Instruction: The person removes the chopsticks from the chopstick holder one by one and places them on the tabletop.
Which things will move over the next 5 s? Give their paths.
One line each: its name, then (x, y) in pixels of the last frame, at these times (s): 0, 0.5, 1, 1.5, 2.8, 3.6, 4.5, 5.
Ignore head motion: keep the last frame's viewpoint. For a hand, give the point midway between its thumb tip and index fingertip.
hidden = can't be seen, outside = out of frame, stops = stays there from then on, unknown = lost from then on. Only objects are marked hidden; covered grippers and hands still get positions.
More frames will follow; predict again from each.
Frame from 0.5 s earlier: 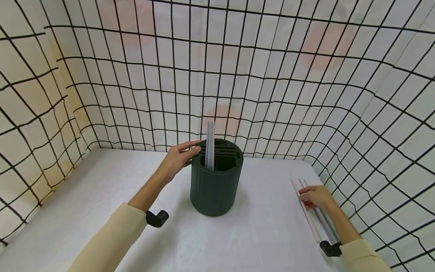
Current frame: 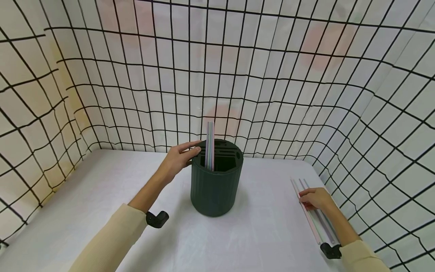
pink chopstick: (213, 146) (213, 146) (213, 146) (213, 146) (213, 146) (230, 131) (289, 123) (301, 155)
right hand: (302, 197) (302, 194) (284, 168) (244, 144) (216, 151) (237, 116) (293, 113) (305, 141)

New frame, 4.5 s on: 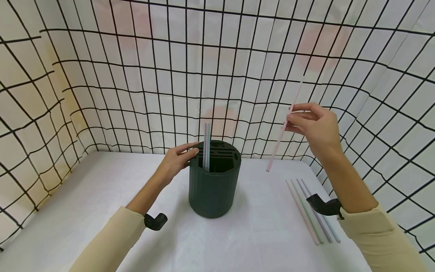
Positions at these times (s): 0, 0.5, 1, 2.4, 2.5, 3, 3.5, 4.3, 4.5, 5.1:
pink chopstick: (285, 124) (298, 155) (298, 186) (297, 207) (297, 209) (298, 210) (296, 212) (291, 208) stops
right hand: (290, 114) (302, 141) (298, 165) (295, 193) (295, 194) (295, 196) (294, 190) (244, 146) (226, 146) (210, 153)

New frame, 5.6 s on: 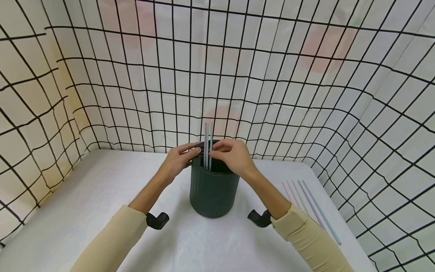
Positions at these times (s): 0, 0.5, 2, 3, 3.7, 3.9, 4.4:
light blue chopstick: (211, 146) (221, 139) (286, 153) (294, 203) (294, 210) stops
right hand: (213, 152) (225, 134) (288, 140) (291, 184) (289, 194) stops

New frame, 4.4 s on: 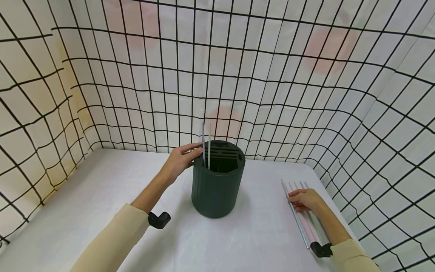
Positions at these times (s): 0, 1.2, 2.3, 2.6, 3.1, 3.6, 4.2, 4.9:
pale green chopstick: (209, 147) (209, 147) (209, 146) (209, 146) (213, 141) (225, 136) (254, 115) (279, 146)
right hand: (290, 198) (266, 154) (212, 152) (211, 152) (216, 146) (230, 122) (259, 106) (282, 132)

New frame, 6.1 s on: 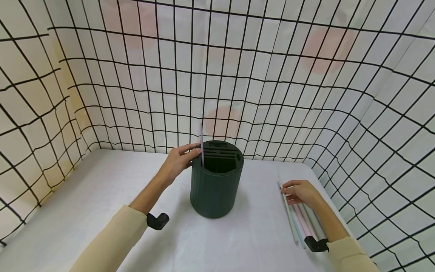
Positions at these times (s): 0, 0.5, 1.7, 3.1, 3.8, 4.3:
right hand: (283, 189) (284, 195) (284, 197) (230, 144) (207, 154) (205, 154)

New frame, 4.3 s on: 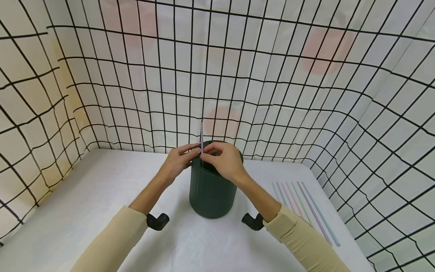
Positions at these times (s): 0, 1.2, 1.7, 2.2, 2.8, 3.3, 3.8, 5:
lavender chopstick: (202, 143) (244, 115) (271, 129) (285, 160) (282, 200) (280, 208) (281, 212) (282, 215)
right hand: (205, 154) (247, 110) (273, 117) (286, 149) (279, 178) (278, 193) (278, 197) (279, 199)

